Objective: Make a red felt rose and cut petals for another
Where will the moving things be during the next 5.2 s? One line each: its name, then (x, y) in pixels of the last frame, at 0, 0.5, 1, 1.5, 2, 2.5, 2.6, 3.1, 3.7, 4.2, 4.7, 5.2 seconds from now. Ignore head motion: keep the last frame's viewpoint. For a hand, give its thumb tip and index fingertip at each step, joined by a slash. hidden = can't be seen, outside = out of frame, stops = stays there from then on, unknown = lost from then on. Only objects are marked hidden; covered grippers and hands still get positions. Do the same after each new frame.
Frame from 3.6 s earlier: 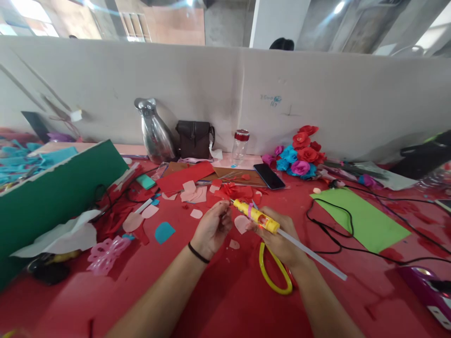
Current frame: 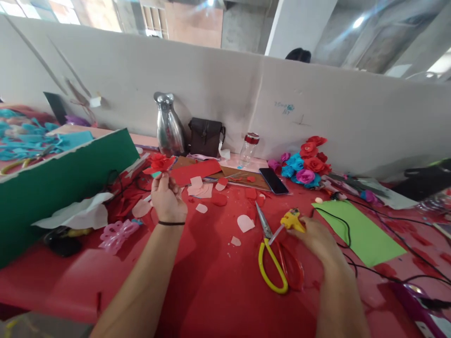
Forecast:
red felt rose: (159, 162) (170, 162) (214, 173) (232, 180) (231, 180) (232, 180) (231, 181) (223, 178) (228, 177) (232, 182) (252, 190) (254, 192)
red felt petal: (219, 199) (219, 199) (244, 200) (242, 196) (239, 195) (240, 198) (240, 198) (242, 200) (244, 199) (243, 205) (245, 203) (246, 197)
left hand: (169, 172)/(164, 176) (175, 171)/(175, 176) (219, 189)/(213, 190) (243, 204)/(239, 201) (240, 202)/(237, 203) (240, 204)/(237, 204) (240, 204)/(237, 204) (233, 200)/(230, 200) (236, 196)/(232, 199) (234, 195)/(231, 199) (248, 201)/(240, 209) (253, 203)/(247, 213)
right hand: (292, 228)/(296, 226) (230, 210)/(227, 208) (241, 203)/(240, 204) (241, 204)/(241, 205) (242, 203)/(238, 206) (243, 205)/(237, 206) (243, 205)/(237, 207) (247, 202)/(243, 205) (252, 202)/(247, 199) (244, 206)/(243, 205) (248, 203)/(248, 205) (256, 207)/(254, 205)

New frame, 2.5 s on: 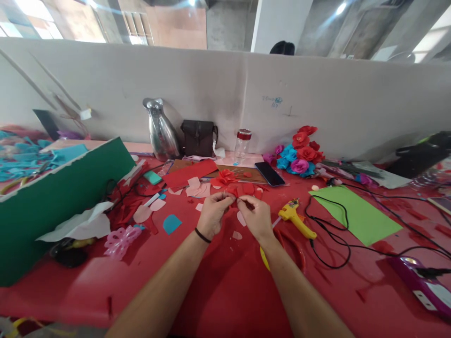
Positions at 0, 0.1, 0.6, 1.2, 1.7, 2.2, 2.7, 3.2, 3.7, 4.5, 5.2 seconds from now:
red felt rose: (225, 177) (225, 178) (217, 176) (221, 174) (225, 179) (245, 185) (247, 186) (248, 186) (246, 192) (233, 185) (236, 188)
red felt petal: (235, 193) (235, 194) (238, 195) (239, 194) (238, 199) (239, 197) (239, 191) (239, 190) (245, 203) hidden hidden
left hand: (236, 199)/(233, 200) (236, 199)/(233, 200) (228, 196)/(225, 197) (231, 192)/(228, 196) (229, 192)/(226, 196) (242, 195)/(235, 204) (247, 196)/(242, 206) (247, 195)/(243, 208) (246, 203)/(241, 207) (235, 199)/(235, 200) (235, 201)/(234, 210)
right hand: (239, 200)/(233, 202) (238, 200)/(233, 202) (244, 197)/(240, 201) (247, 196)/(242, 194) (238, 200)/(238, 200) (242, 197)/(242, 199) (251, 200)/(249, 199) (251, 198)/(255, 196) (256, 197)/(274, 187) (240, 197)/(238, 194) (255, 190)/(250, 194)

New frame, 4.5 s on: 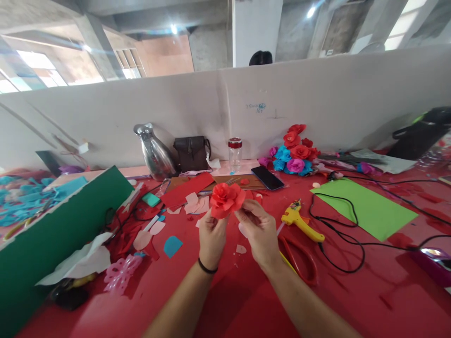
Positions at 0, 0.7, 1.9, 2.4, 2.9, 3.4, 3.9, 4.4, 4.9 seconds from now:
left hand: (231, 212)/(231, 213) (231, 215)/(232, 224) (234, 216)/(231, 227) (237, 217)/(238, 224) (232, 206)/(230, 209) (234, 208)/(232, 210) (229, 206)/(226, 210) (238, 214)/(236, 209) (235, 214)/(233, 215)
right hand: (235, 210)/(233, 207) (248, 200)/(244, 205) (239, 210)/(239, 216) (238, 210)/(240, 217) (233, 210)/(234, 213) (237, 207)/(238, 213) (233, 214)/(231, 215) (239, 213)/(240, 208) (239, 214)/(236, 212)

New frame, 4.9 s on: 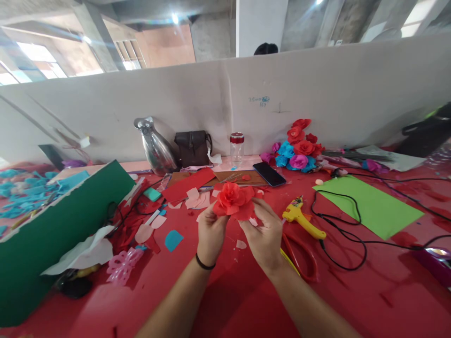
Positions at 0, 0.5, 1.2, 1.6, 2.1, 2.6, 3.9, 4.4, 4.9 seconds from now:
left hand: (235, 210)/(234, 211) (233, 211)/(236, 210) (227, 206)/(220, 206) (227, 204)/(222, 196) (237, 207)/(235, 206) (237, 212)/(232, 209) (240, 212)/(238, 206) (240, 214)/(232, 208) (236, 211)/(231, 210)
right hand: (240, 210)/(236, 208) (238, 208)/(234, 208) (237, 206)/(233, 209) (235, 206)/(233, 212) (240, 202)/(238, 205) (235, 206)/(232, 210) (248, 196)/(244, 204) (251, 194)/(246, 204) (240, 202)/(240, 205)

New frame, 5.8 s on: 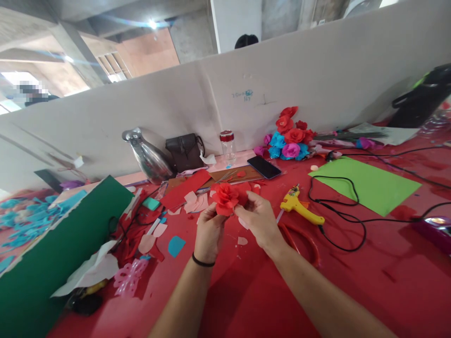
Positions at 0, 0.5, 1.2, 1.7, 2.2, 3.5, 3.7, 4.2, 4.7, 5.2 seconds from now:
red felt rose: (227, 198) (227, 200) (224, 198) (225, 196) (213, 191) (215, 192) (223, 191) (228, 193) (225, 191) (221, 191)
yellow hot glue gun: (296, 205) (296, 205) (296, 205) (296, 205) hidden (271, 211) (262, 214) (263, 212) stops
left hand: (234, 210)/(228, 206) (233, 212)/(227, 203) (229, 208)/(224, 200) (228, 206)/(226, 203) (220, 201)/(216, 202) (218, 205)/(219, 206) (223, 206)/(225, 208) (228, 206)/(229, 209) (225, 205)/(227, 206) (222, 203)/(223, 205)
right hand: (232, 205)/(233, 204) (230, 208)/(234, 207) (229, 208)/(233, 214) (231, 206)/(232, 211) (266, 193)/(262, 190) (264, 222)/(265, 223) (254, 226)/(261, 230) (255, 220)/(262, 225) (256, 220)/(264, 226) (256, 221)/(266, 226)

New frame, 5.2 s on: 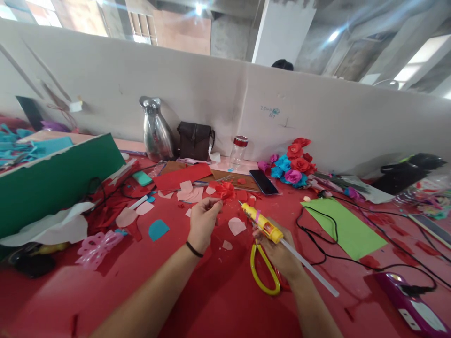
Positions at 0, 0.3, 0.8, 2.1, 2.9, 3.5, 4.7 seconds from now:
red felt rose: (225, 191) (227, 193) (233, 196) (226, 187) (233, 204) (230, 193) (234, 190)
yellow hot glue gun: (264, 223) (258, 225) (261, 224) (289, 223) (293, 230) stops
left hand: (223, 202)/(222, 205) (225, 204)/(223, 207) (229, 208)/(228, 210) (226, 201)/(222, 202) (235, 211)/(230, 209) (233, 208)/(224, 209) (237, 205)/(230, 208)
right hand: (253, 230)/(258, 237) (249, 232)/(254, 238) (251, 230)/(256, 236) (284, 229)/(288, 229) (256, 211)/(251, 206) (258, 207)/(254, 205) (242, 221)/(242, 220)

